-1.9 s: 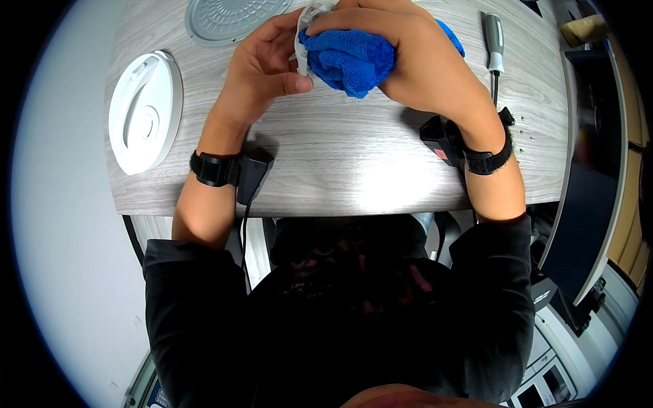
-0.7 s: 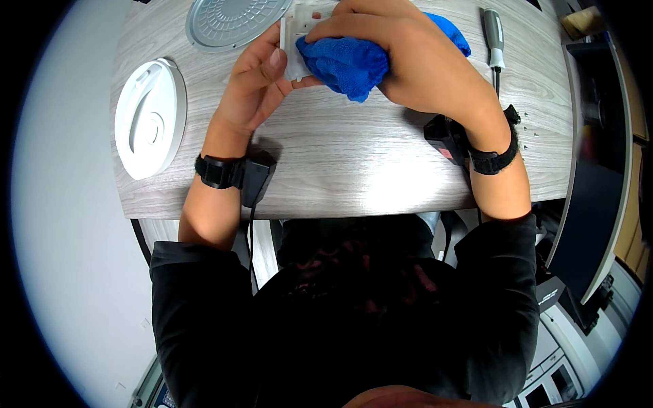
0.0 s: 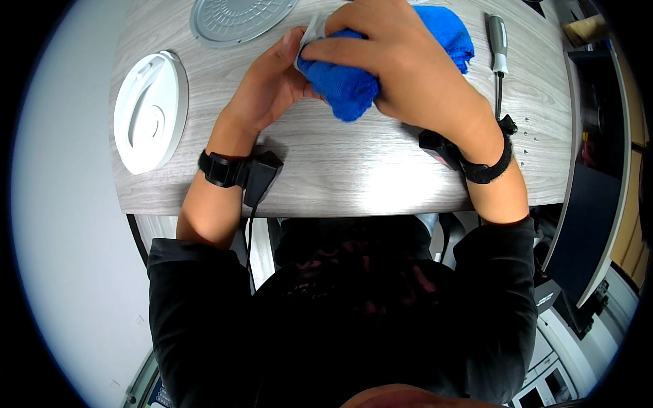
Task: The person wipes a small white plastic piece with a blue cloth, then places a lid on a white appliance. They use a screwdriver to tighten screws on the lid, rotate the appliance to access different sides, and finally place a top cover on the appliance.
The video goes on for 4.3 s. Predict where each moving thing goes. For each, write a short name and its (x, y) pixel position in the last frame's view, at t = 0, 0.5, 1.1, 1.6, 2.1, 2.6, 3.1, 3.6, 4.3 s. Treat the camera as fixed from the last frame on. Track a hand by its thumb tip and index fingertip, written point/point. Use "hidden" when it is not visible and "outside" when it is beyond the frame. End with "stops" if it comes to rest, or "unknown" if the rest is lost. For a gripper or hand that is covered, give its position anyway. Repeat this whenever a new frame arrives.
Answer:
small white plastic piece: (312, 33) (313, 33) (312, 59) (295, 34) (306, 41) (308, 43) (311, 42) (325, 42) (318, 50)
blue cloth: (347, 86) (340, 87) (348, 61) (359, 78) (351, 85) (351, 77) (370, 50) (365, 56) (364, 36)
left hand: (285, 33)/(332, 32) (286, 30)/(336, 39) (293, 31)/(338, 32) (245, 20)/(295, 6) (272, 27)/(313, 15) (276, 25)/(324, 20) (281, 42)/(319, 15) (310, 66)/(322, 17) (291, 58)/(327, 24)
right hand: (357, 61)/(320, 48) (348, 64)/(317, 53) (372, 41)/(334, 24) (373, 59)/(326, 54) (363, 59)/(326, 52) (364, 51)/(337, 47) (386, 42)/(348, 20) (389, 40)/(355, 25) (383, 33)/(357, 11)

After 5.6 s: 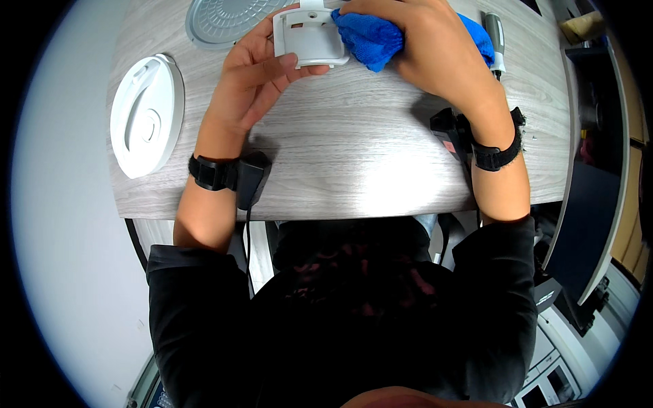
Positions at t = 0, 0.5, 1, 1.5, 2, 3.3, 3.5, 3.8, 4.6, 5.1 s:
small white plastic piece: (310, 37) (307, 42) (310, 47) (297, 40) (300, 45) (297, 43) (292, 46) (296, 47) (302, 41) (318, 68)
blue cloth: (371, 39) (371, 39) (373, 54) (352, 62) (350, 67) (349, 75) (349, 66) (351, 75) (361, 78) (358, 68)
left hand: (286, 57)/(291, 10) (288, 77)/(292, 10) (295, 89)/(295, 12) (298, 89)/(289, 14) (309, 98)/(306, 15) (295, 98)/(285, 14) (301, 101)/(290, 16) (302, 104)/(294, 18) (306, 95)/(293, 19) (330, 94)/(325, 32)
right hand: (390, 34)/(357, 11) (391, 37)/(356, 17) (391, 53)/(355, 34) (372, 61)/(332, 36) (371, 54)/(332, 39) (360, 70)/(323, 49) (375, 74)/(330, 44) (378, 79)/(327, 54) (383, 71)/(336, 49) (351, 73)/(330, 50)

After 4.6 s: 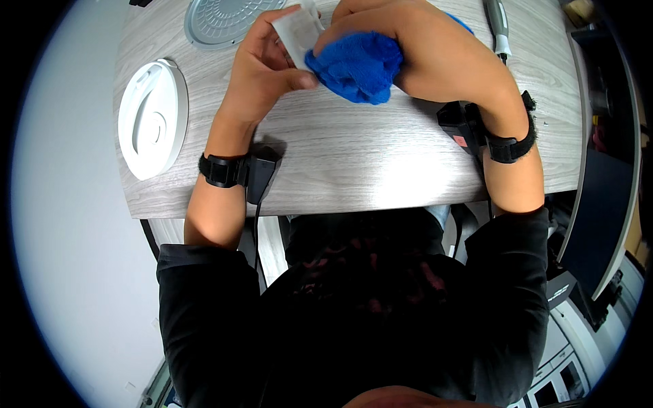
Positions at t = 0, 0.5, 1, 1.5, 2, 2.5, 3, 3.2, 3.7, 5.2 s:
small white plastic piece: (299, 35) (316, 60) (308, 21) (287, 25) (297, 40) (303, 48) (303, 45) (303, 46) (300, 49) (301, 66)
blue cloth: (357, 66) (351, 56) (347, 66) (343, 71) (356, 43) (351, 49) (359, 30) (359, 32) (355, 37) (341, 61)
left hand: (306, 88)/(288, 13) (331, 85)/(321, 24) (322, 71)/(311, 23) (256, 48)/(283, 21) (271, 70)/(286, 24) (299, 87)/(299, 19) (291, 84)/(293, 15) (301, 88)/(301, 13) (300, 92)/(301, 16) (322, 90)/(319, 21)
right hand: (380, 58)/(329, 39) (344, 62)/(322, 40) (358, 47)/(315, 38) (354, 42)/(310, 39) (373, 31)/(328, 12) (339, 38)/(323, 14) (372, 24)/(347, 3) (374, 28)/(343, 8) (375, 30)/(342, 10) (336, 56)/(314, 33)

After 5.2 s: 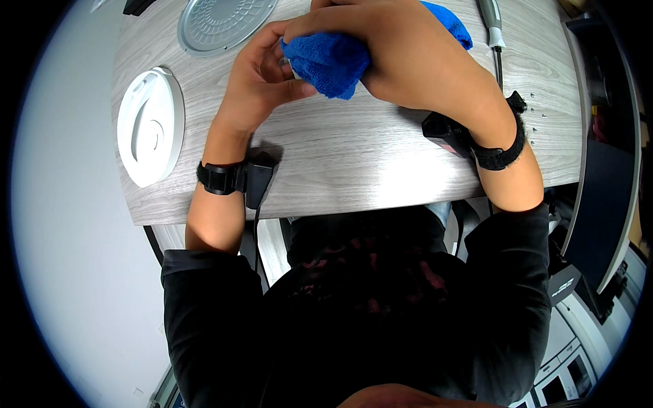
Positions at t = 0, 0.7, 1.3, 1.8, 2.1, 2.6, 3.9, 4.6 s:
small white plastic piece: (293, 69) (287, 57) (282, 47) (284, 47) (277, 40) (274, 32) (278, 34) (280, 35)
blue cloth: (329, 62) (352, 29) (357, 24) (345, 26) (345, 25) (331, 49) (337, 36) (328, 80)
left hand: (315, 92)/(308, 23) (277, 106)/(294, 28) (263, 95)/(297, 30) (267, 90)/(295, 31) (260, 76)/(285, 16) (277, 77)/(290, 20) (276, 70)/(281, 12) (274, 76)/(279, 15)
right hand: (323, 57)/(301, 36) (378, 24)/outside (379, 16)/outside (373, 21)/outside (373, 21)/outside (331, 47)/(317, 23) (356, 27)/(322, 10) (341, 58)/(296, 46)

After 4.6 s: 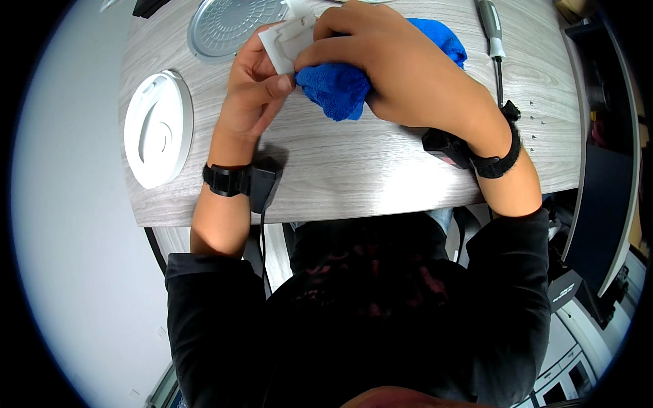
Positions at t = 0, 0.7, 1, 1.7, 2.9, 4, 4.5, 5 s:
small white plastic piece: (289, 44) (295, 44) (299, 47) (289, 47) (301, 45) (495, 47) (514, 64) (522, 66)
blue cloth: (335, 89) (346, 60) (345, 72) (336, 75) (349, 73) (566, 71) (555, 77) (553, 77)
left hand: (283, 84)/(288, 24) (272, 70)/(295, 21) (286, 74)/(295, 25) (290, 93)/(282, 25) (276, 66)/(297, 21) (502, 79)/(506, 37) (514, 85)/(515, 46) (524, 82)/(528, 51)
right hand: (346, 68)/(305, 55) (360, 39)/(332, 32) (355, 47)/(332, 42) (346, 65)/(305, 47) (360, 55)/(333, 51) (578, 79)/(578, 55) (563, 89)/(565, 69) (547, 83)/(561, 52)

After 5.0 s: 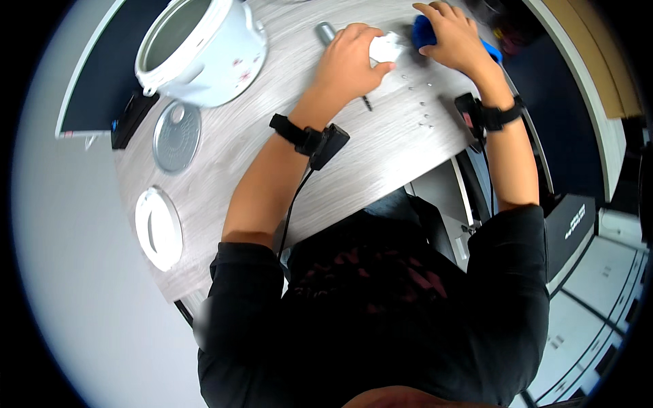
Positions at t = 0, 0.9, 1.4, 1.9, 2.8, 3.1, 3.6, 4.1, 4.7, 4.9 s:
blue cloth: (425, 34) (467, 45) stops
round metal lid: (177, 136) (181, 128) (179, 136) (173, 141) (158, 28) (160, 24) (162, 42) (180, 55) (202, 52) (201, 54)
white rice cooker: (202, 50) (202, 50) (202, 50) (202, 50) (202, 50) (200, 60) (202, 90) (211, 108) (221, 103) (221, 103)
left hand: (389, 63)/(377, 33) (201, 157)/(182, 149) (203, 172)/(193, 164) (152, 175)/(154, 169) (134, 63)/(143, 67) (141, 60)/(152, 63) (144, 85)/(159, 85) (143, 102)/(142, 87) (157, 89)/(144, 79) (157, 92)/(149, 80)
right hand: (424, 43)/(416, 5) (201, 135)/(204, 97) (189, 133)/(191, 125) (144, 117)/(153, 119) (185, 23)/outside (193, 15)/outside (200, 25)/outside (232, 15)/outside (246, 10)/outside (245, 12)/outside

